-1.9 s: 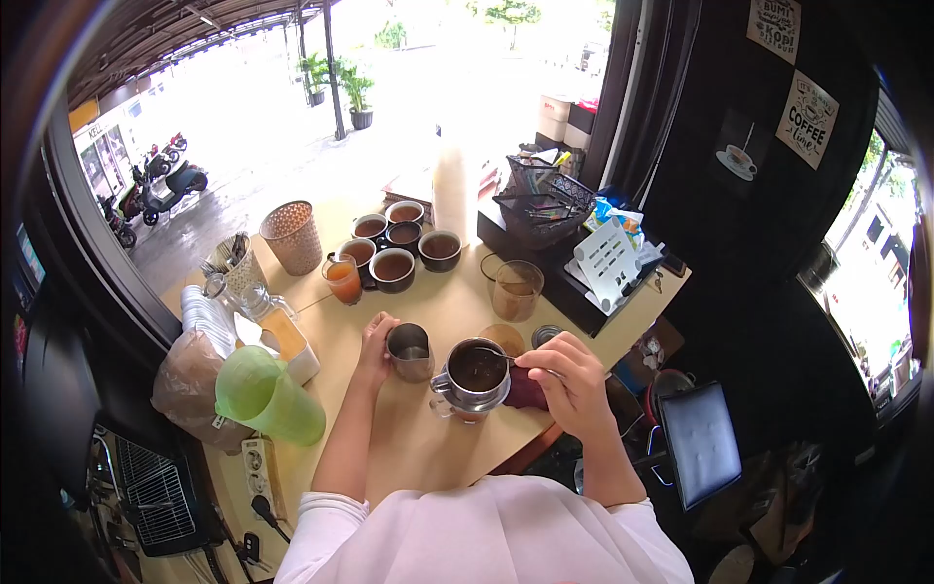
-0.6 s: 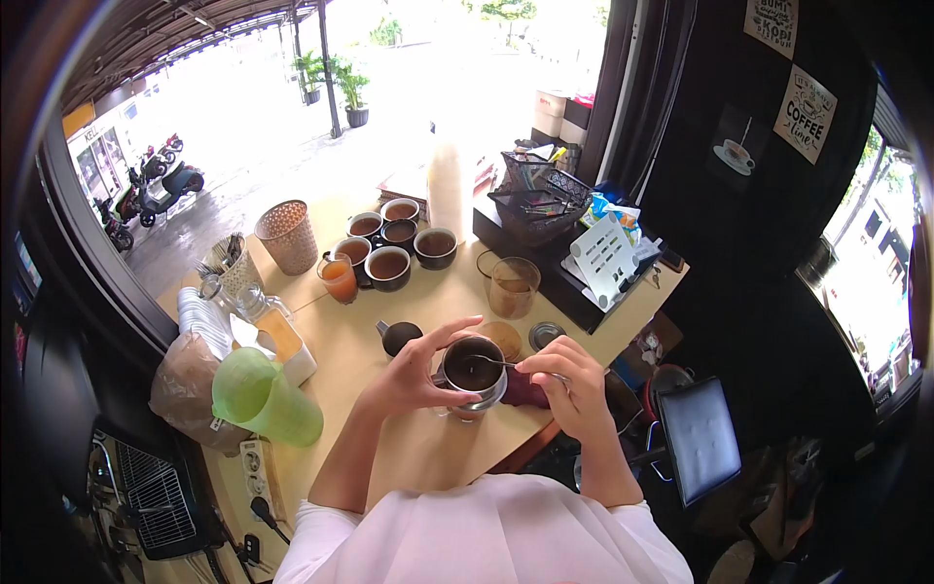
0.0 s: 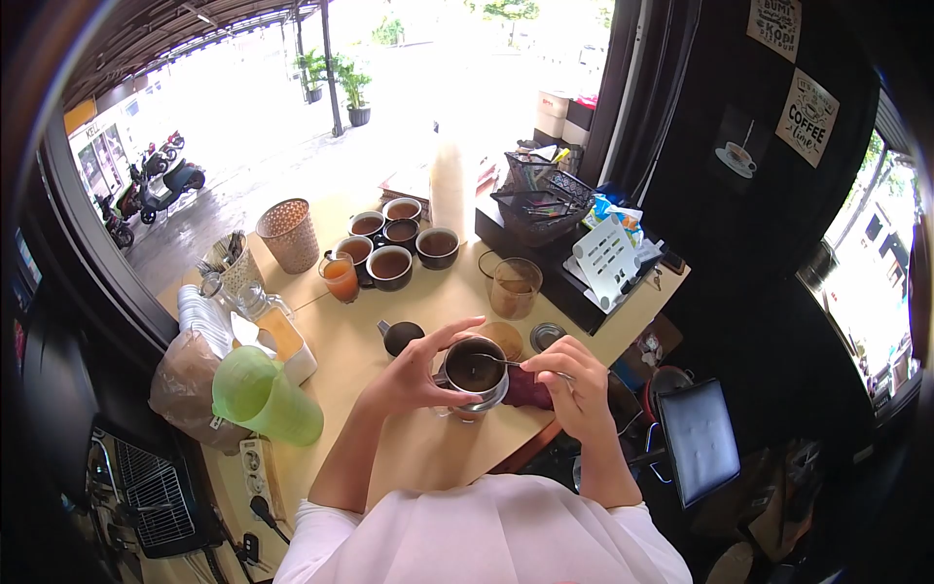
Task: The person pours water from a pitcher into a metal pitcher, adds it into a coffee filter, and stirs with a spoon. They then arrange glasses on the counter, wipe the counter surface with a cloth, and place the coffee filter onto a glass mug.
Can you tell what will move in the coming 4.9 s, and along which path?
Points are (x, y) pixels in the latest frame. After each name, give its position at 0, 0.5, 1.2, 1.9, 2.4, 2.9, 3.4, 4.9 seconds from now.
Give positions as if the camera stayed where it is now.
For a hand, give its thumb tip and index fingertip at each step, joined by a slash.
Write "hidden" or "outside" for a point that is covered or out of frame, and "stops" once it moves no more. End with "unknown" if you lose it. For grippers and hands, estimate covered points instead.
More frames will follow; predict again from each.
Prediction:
metal spoon: (515, 364) (517, 367) (520, 365) (524, 369) (527, 367) (557, 289) (532, 289) (534, 286)
left hand: (478, 404)/(481, 318) (477, 403)/(483, 322) (476, 402)/(482, 321) (476, 401)/(482, 323) (475, 403)/(483, 329) (388, 314)/(394, 290) (364, 310)/(376, 310) (377, 313)/(391, 322)
right hand: (533, 371)/(530, 367) (532, 375)/(530, 369) (532, 376)/(530, 368) (541, 378)/(536, 370) (555, 366)/(541, 362) (591, 291)/(577, 291) (546, 276)/(542, 286) (553, 281)/(550, 287)

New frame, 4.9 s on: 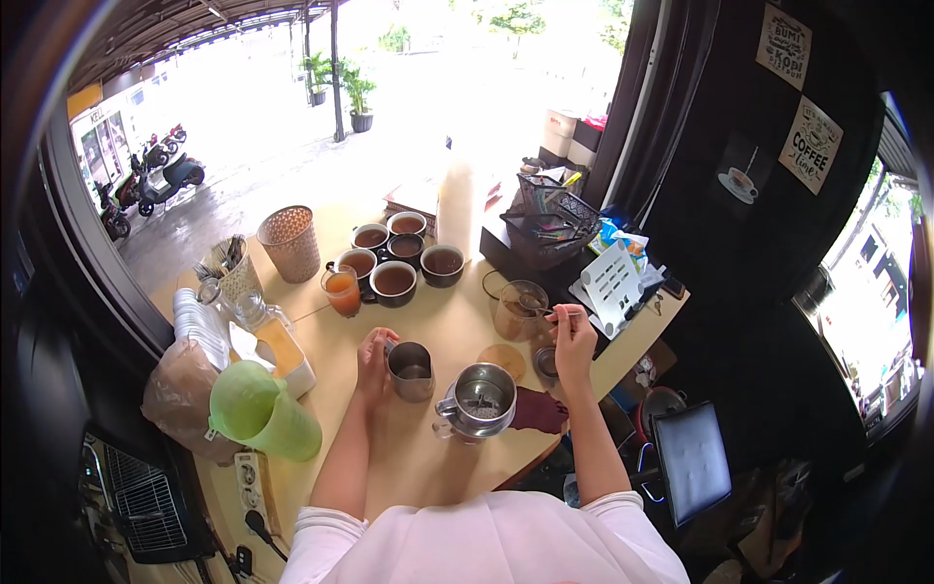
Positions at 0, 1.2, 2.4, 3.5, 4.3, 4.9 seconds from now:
metal spoon: (541, 311) (564, 384) (553, 306) (540, 312) (563, 356) (539, 394)
right hand: (562, 307)/(557, 312) (621, 385)/(595, 380) (580, 302)/(572, 308) (553, 300)/(552, 308) (591, 369)/(584, 363) (580, 373)/(556, 381)

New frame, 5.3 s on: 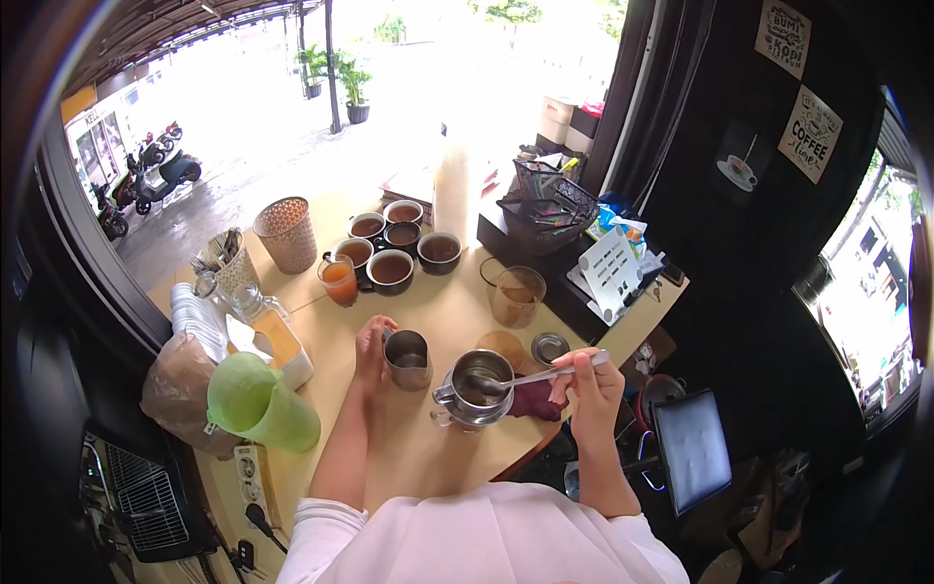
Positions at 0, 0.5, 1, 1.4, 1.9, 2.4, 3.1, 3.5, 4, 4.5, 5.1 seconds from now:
metal spoon: (539, 375) (571, 307) (536, 295) (535, 294) (546, 294) (561, 360) (543, 370) (551, 380) (546, 382) (539, 389) (535, 392)
small metal pitcher: (407, 358) (407, 359) (406, 358) (407, 358) (407, 358) (407, 359) (407, 360) (404, 353) (411, 315) (464, 333) (483, 345)
left hand: (379, 319)/(393, 328) (380, 319)/(393, 328) (378, 320)/(392, 328) (378, 320)/(392, 329) (379, 318)/(393, 329) (378, 320)/(392, 328) (384, 323)/(391, 341) (379, 317)/(380, 332) (396, 263)/(376, 284) (462, 292)/(435, 297) (484, 320)/(467, 320)
right hand: (581, 354)/(556, 363) (611, 312)/(591, 313) (552, 284)/(547, 290) (549, 283)/(548, 290) (558, 295)/(556, 296) (617, 360)/(591, 357) (579, 353)/(559, 360) (600, 370)/(575, 375) (574, 383)/(568, 383) (562, 392)/(560, 391) (556, 396)/(553, 394)

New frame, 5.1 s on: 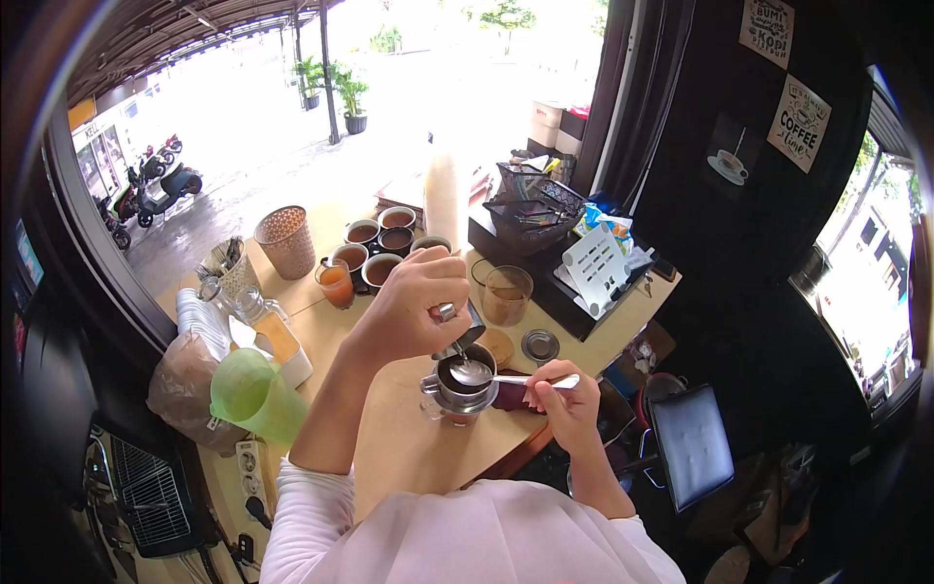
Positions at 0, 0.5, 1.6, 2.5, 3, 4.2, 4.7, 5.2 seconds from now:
metal spoon: (514, 380) (514, 381) (494, 373) (508, 365) stops
small metal pitcher: (458, 331) (463, 327) (463, 334) (453, 337) (400, 330) (355, 401) (310, 364) (309, 368)
left hand: (459, 309)/(442, 309) (458, 318)/(446, 315) (457, 330)/(446, 331) (449, 320)/(429, 327) (367, 288)/(352, 316) (318, 382)/(329, 377) (219, 429)/(196, 423) (212, 394)/(224, 385)
right hand: (534, 382)/(531, 381) (534, 384)/(531, 383) (512, 388)/(506, 379) (524, 367)/(523, 363) (533, 379)/(548, 353) (346, 435)/(360, 384) (305, 393)/(321, 343) (306, 399)/(320, 344)

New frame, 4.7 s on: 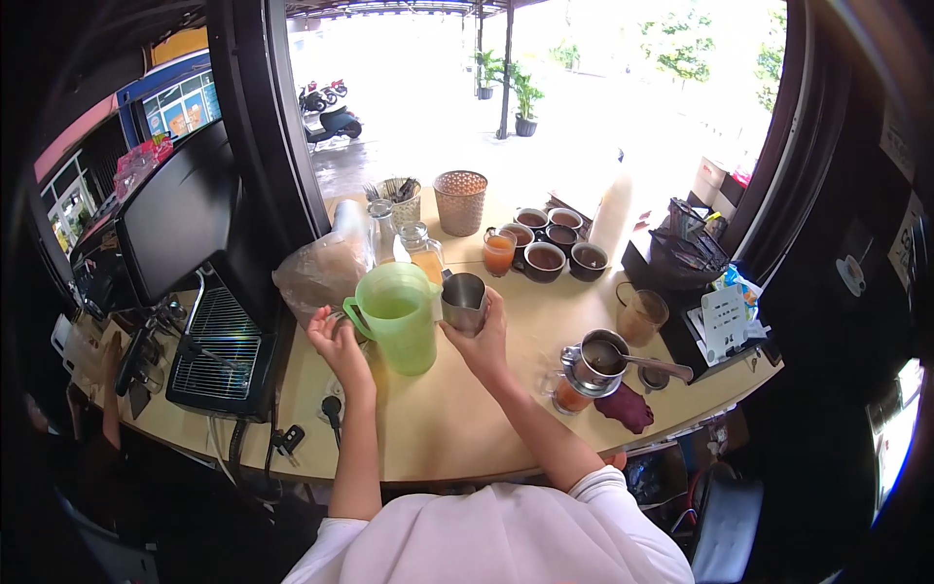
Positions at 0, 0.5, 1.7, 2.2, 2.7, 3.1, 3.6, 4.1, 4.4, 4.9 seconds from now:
small metal pitcher: (463, 302) (460, 306) (479, 316) (493, 328) (496, 332) (502, 332) stops
green plastic pitcher: (397, 317) (399, 318) (420, 310) (434, 311) (442, 310) (446, 309) stops
left hand: (345, 321)/(323, 308) (350, 291)/(363, 290) (372, 261)/(385, 289) (389, 261)/(400, 282) (401, 261)/(404, 286) (409, 261)/(408, 291) (413, 260)/(408, 291) stops
right hand: (446, 325)/(481, 289) (443, 331)/(480, 289) (457, 334)/(495, 309) (471, 347)/(511, 319) (473, 351)/(512, 322) (481, 348)/(515, 324) stops

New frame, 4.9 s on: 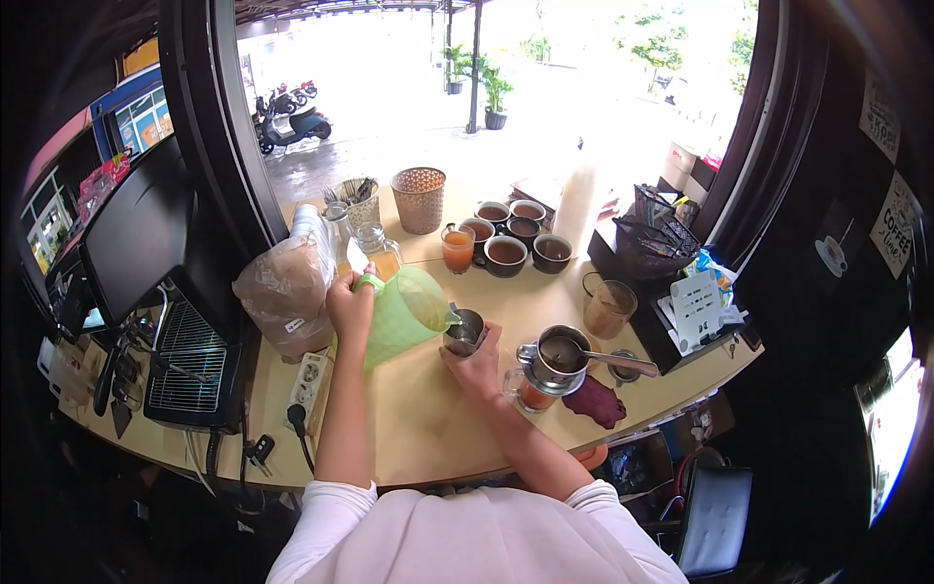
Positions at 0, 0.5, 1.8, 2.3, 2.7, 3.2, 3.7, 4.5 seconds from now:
green plastic pitcher: (404, 312) (406, 312) (407, 314) (408, 313) (407, 313) (397, 313) (367, 315) (352, 319)
left hand: (370, 264)/(365, 294) (372, 266)/(367, 295) (374, 266)/(369, 295) (375, 266)/(369, 295) (374, 266)/(367, 296) (353, 268)/(355, 295) (319, 287)/(330, 284) (379, 349)/(362, 341)

